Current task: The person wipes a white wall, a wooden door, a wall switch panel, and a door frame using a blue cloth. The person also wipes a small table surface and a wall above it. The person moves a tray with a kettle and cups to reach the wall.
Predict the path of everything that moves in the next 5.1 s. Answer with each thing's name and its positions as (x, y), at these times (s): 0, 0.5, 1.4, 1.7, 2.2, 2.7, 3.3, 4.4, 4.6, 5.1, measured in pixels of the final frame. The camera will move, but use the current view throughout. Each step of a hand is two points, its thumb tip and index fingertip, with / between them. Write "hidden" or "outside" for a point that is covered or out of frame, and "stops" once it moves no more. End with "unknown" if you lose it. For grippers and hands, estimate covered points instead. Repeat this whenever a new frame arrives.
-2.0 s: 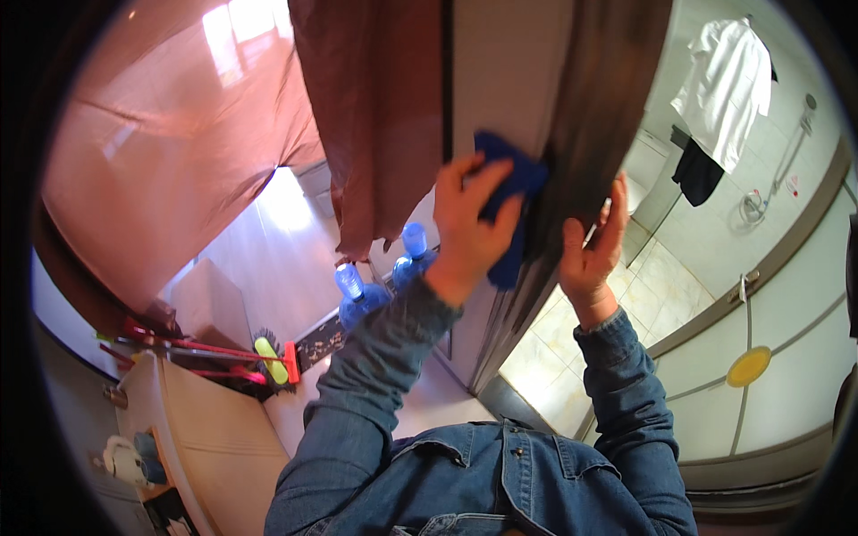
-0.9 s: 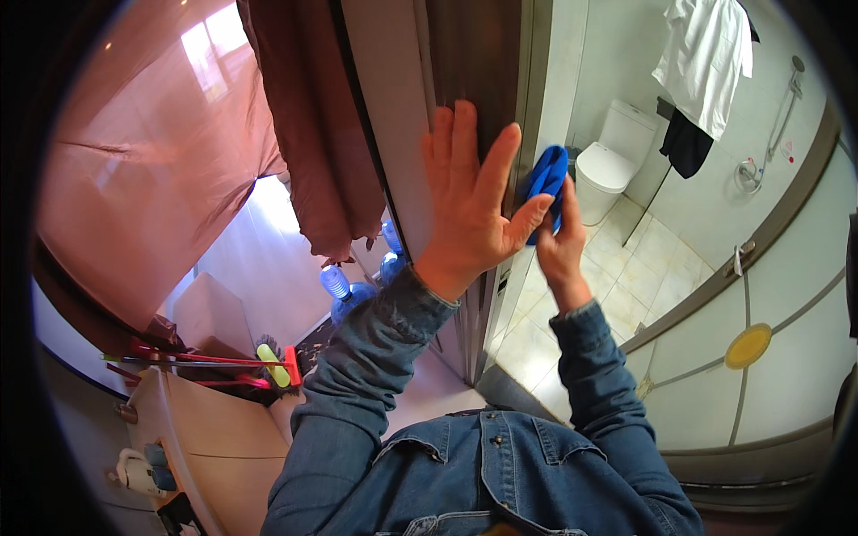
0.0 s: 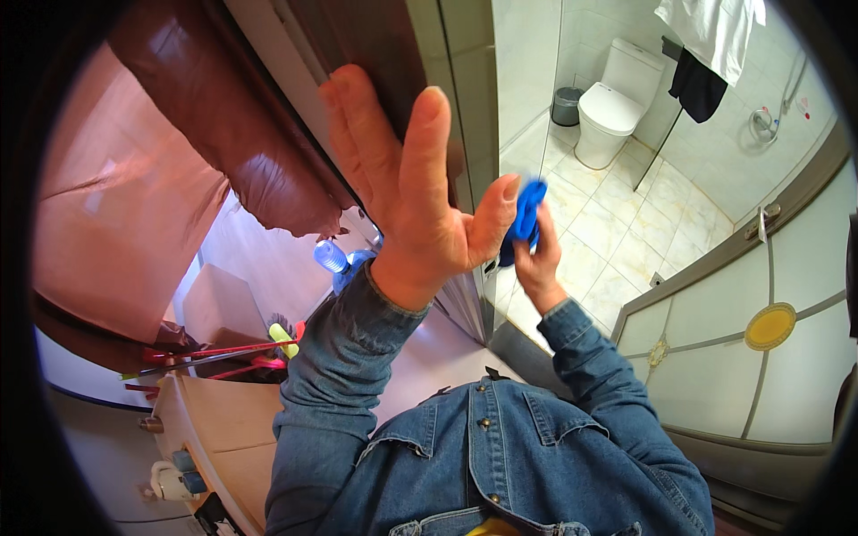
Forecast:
blue cloth: (524, 218) (553, 157) (589, 119) outside (518, 256) (449, 112) (424, 142) hidden (417, 78) outside
left hand: (516, 178)/(426, 78) (509, 177)/(437, 87) (507, 189)/(433, 95) (467, 223)/(427, 141) (469, 298)/(451, 236) (428, 312)/(416, 268) (391, 315)/(379, 280) (369, 318)/(361, 285) (376, 315)/(368, 277) (382, 229)/(352, 173)
right hand: (517, 231)/(530, 204) (551, 144)/(556, 114) (602, 106)/(607, 77) outside (501, 262)/(528, 216) (443, 160)/(383, 114) (397, 169)/(364, 146) outside (401, 118)/(352, 91) unknown

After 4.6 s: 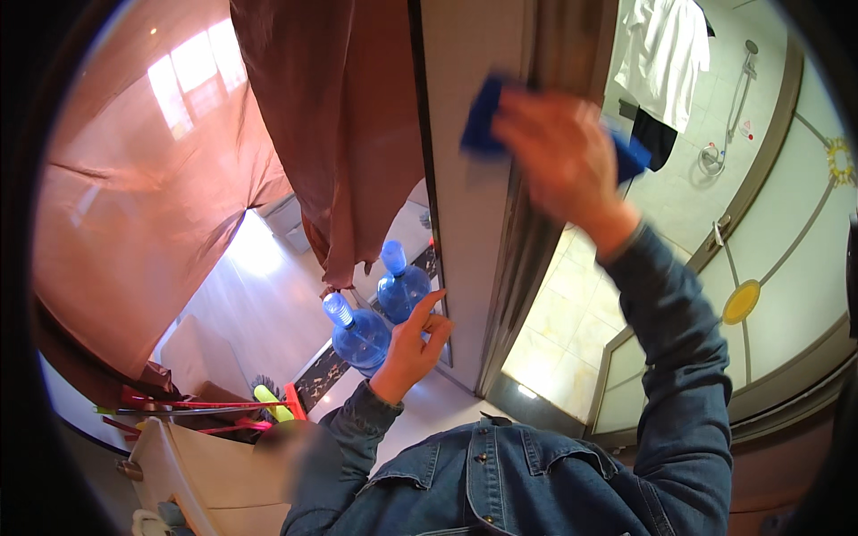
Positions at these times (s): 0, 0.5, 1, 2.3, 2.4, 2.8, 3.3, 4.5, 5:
blue cloth: (550, 131) (607, 39) (555, 227) (598, 116) (602, 100) (543, 281) (506, 384) outside (184, 458)
left hand: (448, 325)/(441, 292) (497, 230)/(485, 185) (584, 179)/(541, 115) (583, 174)/(565, 120) (582, 175)/(568, 121) (581, 180)/(571, 123) (503, 368)/(490, 328) outside outside
right hand: (530, 153)/(509, 129) (609, 63)/(619, 34) (558, 216)/(564, 201) (586, 150)/(597, 126) (593, 135)/(594, 112) (546, 262)/(550, 255) (489, 370)/(481, 372) outside (188, 456)/(182, 458)

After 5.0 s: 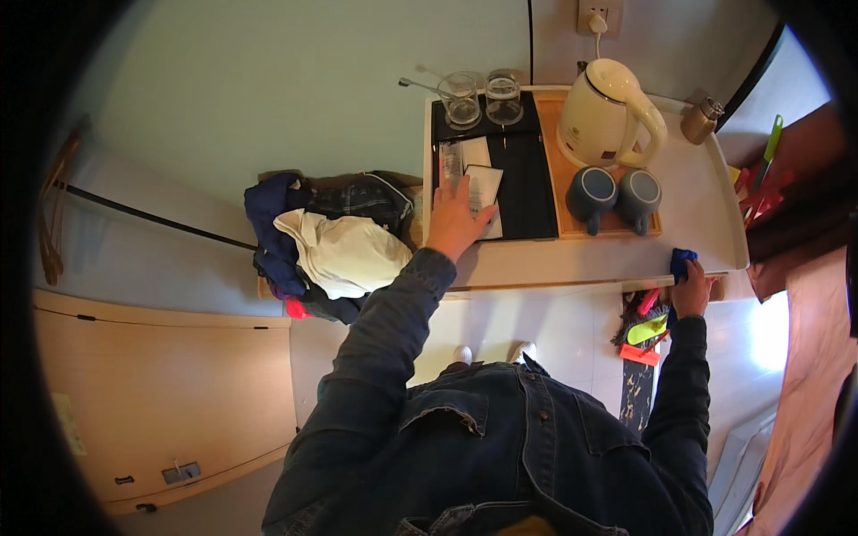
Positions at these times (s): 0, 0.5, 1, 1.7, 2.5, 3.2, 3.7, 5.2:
blue cloth: (684, 265) (565, 294) (541, 221) (512, 222) (551, 262) (709, 242) (698, 267) (689, 144)
bunch of white toiletry packets: (473, 185) (481, 173) (458, 182) (407, 195) (476, 171) stops
left hand: (489, 209)/(466, 176) (486, 218)/(495, 177) (447, 206)/(446, 165) (400, 220)/(388, 180) (491, 213)/(490, 178) (497, 200)/(488, 169) (560, 212)/(564, 180) outside
right hand: (682, 278)/(685, 259) (574, 298)/(568, 273) (544, 223)/(546, 202) (516, 226)/(496, 209) (548, 275)/(533, 257) (701, 241)/(713, 230) (696, 270)/(706, 250) (689, 140)/(689, 122)

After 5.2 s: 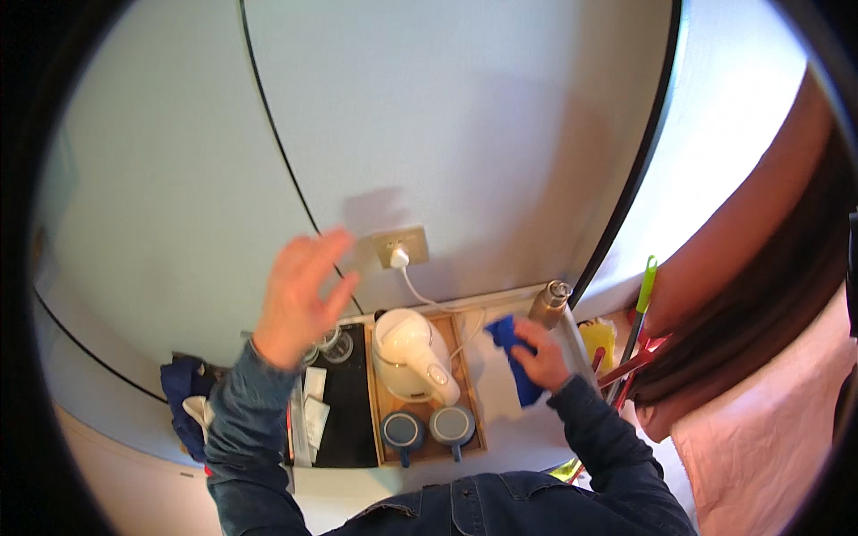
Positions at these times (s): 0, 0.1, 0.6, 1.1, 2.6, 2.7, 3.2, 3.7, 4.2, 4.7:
blue cloth: (516, 354) (539, 278) (557, 126) (422, 202) (538, 231) (492, 239) (605, 158) (347, 72) (288, 121) (190, 165)
left hand: (339, 275)/(341, 239) (316, 190)/(314, 150) (285, 92)/(264, 63) (283, 92)/(262, 59) (278, 91)/(261, 63) (277, 91)/(260, 63) (279, 91)/(262, 61) (349, 124)/(345, 90) (325, 140)/(300, 110) (226, 148)/(190, 146)
right hand: (517, 349)/(516, 330) (546, 280)/(549, 259) (544, 123)/(554, 103) (422, 224)/(403, 218) (542, 239)/(543, 226) (498, 252)/(496, 238) (604, 154)/(620, 138) (371, 96)/(355, 65) (437, 86)/(413, 70) (439, 88)/(413, 71)

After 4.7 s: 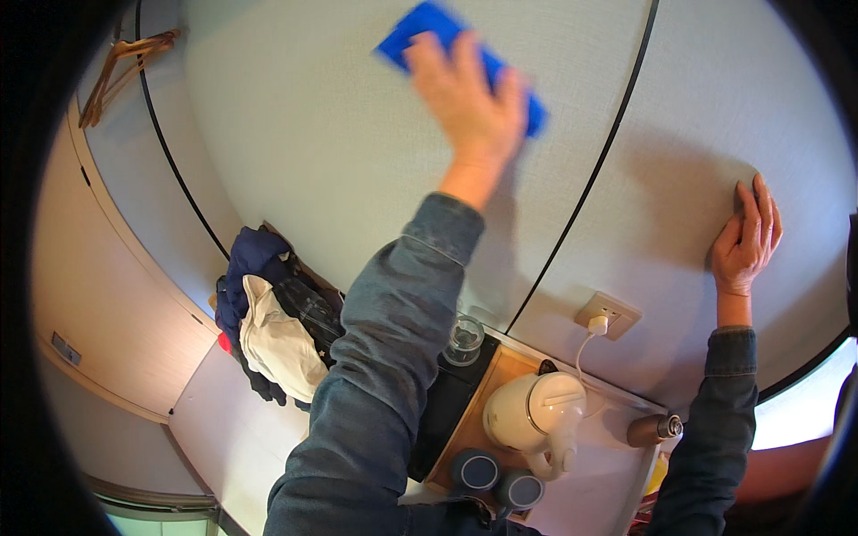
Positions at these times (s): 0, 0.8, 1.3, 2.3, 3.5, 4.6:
blue cloth: (456, 67) (486, 219) (380, 177) (524, 59) (830, 295) (781, 331)
left hand: (515, 84)/(470, 46) (514, 246)/(505, 215) (397, 175)/(377, 155) (556, 84)/(530, 30) (605, 104)/(605, 58) (605, 102)/(608, 57)
right hand: (746, 213)/(742, 182) (744, 210)/(740, 186) (744, 211)/(739, 187) (741, 214)/(736, 194) (830, 289)/(845, 281) (779, 328)/(798, 328)

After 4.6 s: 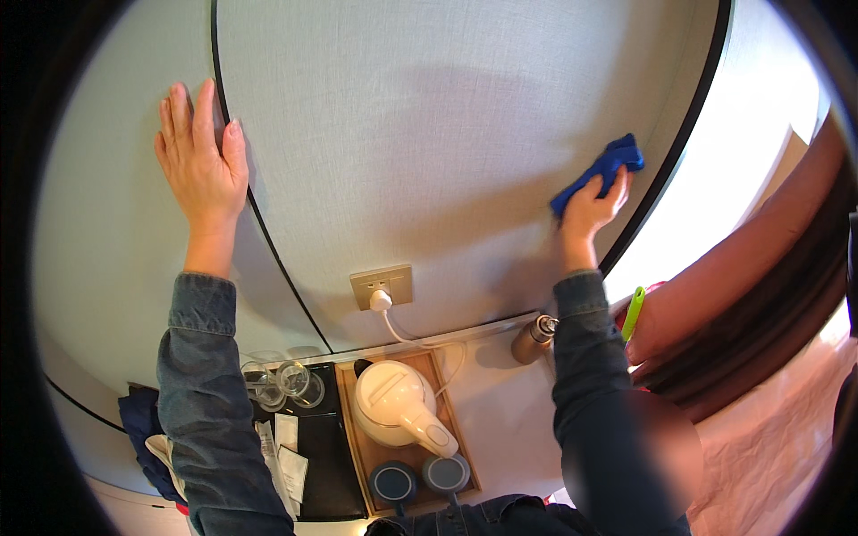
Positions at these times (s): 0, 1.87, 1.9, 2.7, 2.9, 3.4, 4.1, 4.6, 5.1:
blue cloth: (598, 174) (581, 232) (590, 218) (593, 125) (629, 73) (415, 202) (558, 139) (292, 77) (233, 277)
right hand: (593, 174)/(618, 160) (581, 238)/(598, 221) (589, 222)/(607, 206) (593, 142)/(597, 119) (620, 74)/(640, 56) (420, 212)/(392, 206) (562, 150)/(572, 125) (308, 98)/(276, 67) (246, 280)/(219, 281)

